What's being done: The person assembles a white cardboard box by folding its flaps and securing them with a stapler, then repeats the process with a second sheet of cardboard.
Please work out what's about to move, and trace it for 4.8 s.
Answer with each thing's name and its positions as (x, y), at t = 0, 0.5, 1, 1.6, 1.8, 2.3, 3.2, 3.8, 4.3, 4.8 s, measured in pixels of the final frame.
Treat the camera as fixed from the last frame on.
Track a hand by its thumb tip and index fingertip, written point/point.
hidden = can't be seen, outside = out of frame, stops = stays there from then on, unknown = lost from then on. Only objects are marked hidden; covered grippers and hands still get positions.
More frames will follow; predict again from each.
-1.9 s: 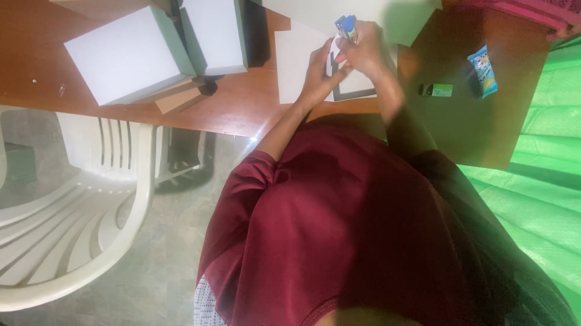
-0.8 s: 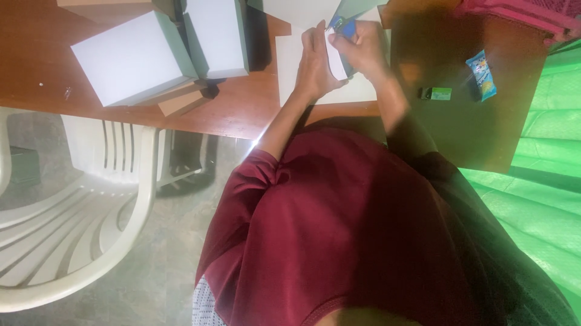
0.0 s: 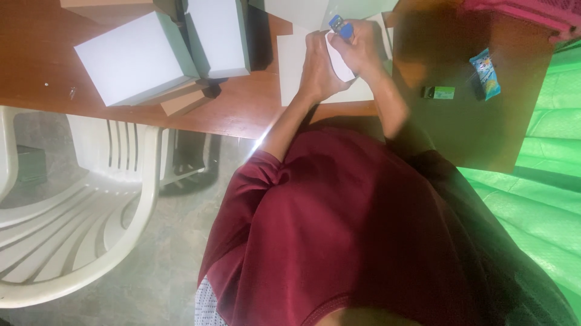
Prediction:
blue stapler: (341, 27) (350, 25) (358, 21) (352, 29) (352, 30) (353, 26) (353, 24) (346, 36) stops
left hand: (356, 70)/(339, 34) (357, 80)/(333, 27) (350, 83)/(327, 27) (350, 85)/(326, 29) (350, 85)/(326, 28) (351, 69)/(321, 21) (348, 67)/(323, 20) (352, 68)/(327, 17) (351, 73)/(327, 17) (349, 76)/(331, 19)
right hand: (331, 36)/(338, 41) (336, 34)/(338, 35) (344, 25)/(345, 22) (358, 29)/(349, 19) (357, 29)/(350, 26) (338, 33)/(340, 33) (338, 35)/(340, 31) (333, 47)/(344, 40) (333, 44)/(344, 31) (336, 43)/(343, 38)

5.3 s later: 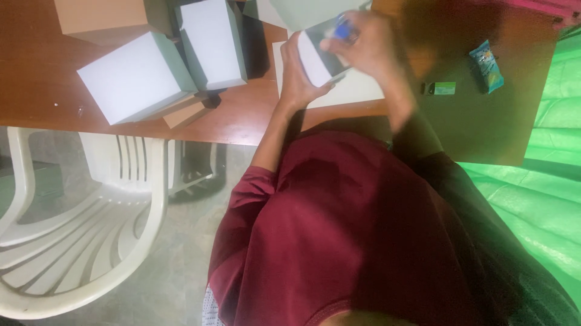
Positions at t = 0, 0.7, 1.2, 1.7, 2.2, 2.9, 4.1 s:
white cardboard box with hinged lid: (323, 36) (336, 44) (323, 62) (333, 71) (337, 70) (342, 48) (330, 33)
blue stapler: (342, 29) (398, 4) (388, 15) (393, 23) (392, 23) (404, 25) (391, 36)
left hand: (335, 80)/(303, 30) (327, 70)/(301, 35) (289, 62)/(289, 58) (302, 55)/(290, 38) (309, 57)/(298, 37) (360, 72)/(349, 54) (340, 49)/(338, 41)
right hand: (331, 40)/(340, 27) (378, 21)/(386, 6) (376, 19)/(379, 17) (375, 21)/(369, 25) (380, 16)/(377, 22) (394, 18)/(391, 21) (379, 42)/(379, 33)

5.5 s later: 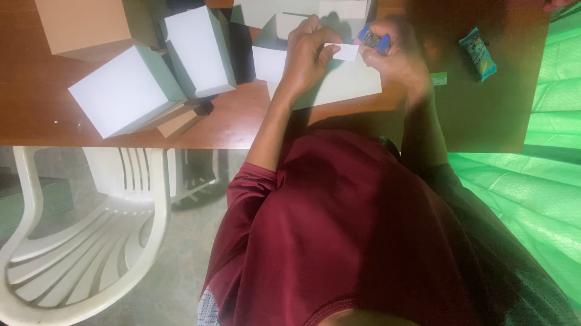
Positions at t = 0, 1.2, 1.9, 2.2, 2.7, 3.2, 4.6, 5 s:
white cardboard box with hinged lid: (310, 41) (300, 39) (300, 37) (303, 35) (309, 34) (304, 36) (308, 23) (307, 23)
blue stapler: (374, 40) (356, 64) (345, 70) (344, 69) (338, 72) (345, 55) (350, 31) (346, 31)
left hand: (337, 47)/(336, 42) (327, 54)/(334, 52) (335, 59)/(343, 47) (336, 59)/(341, 51) (329, 65)/(327, 67) (313, 86)/(321, 80) (336, 59)/(332, 57) (325, 61)/(322, 64)
right hand: (363, 47)/(359, 44) (344, 78)/(350, 47) (339, 82)/(353, 64) (339, 79)/(352, 65) (336, 83)/(348, 77) (331, 69)/(342, 57) (341, 43)/(339, 36) (336, 43)/(334, 36)

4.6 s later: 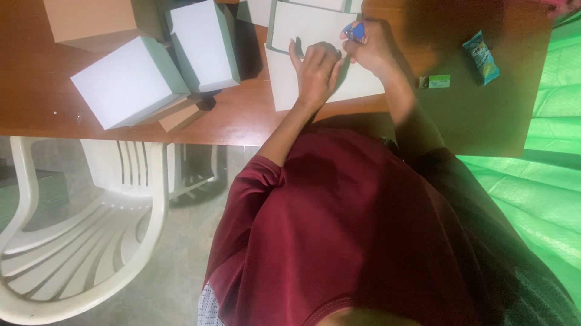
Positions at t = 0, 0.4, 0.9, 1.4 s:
left hand: (339, 59)/(336, 57) (329, 62)/(326, 64) (316, 63)/(316, 60) (327, 63)/(311, 44)

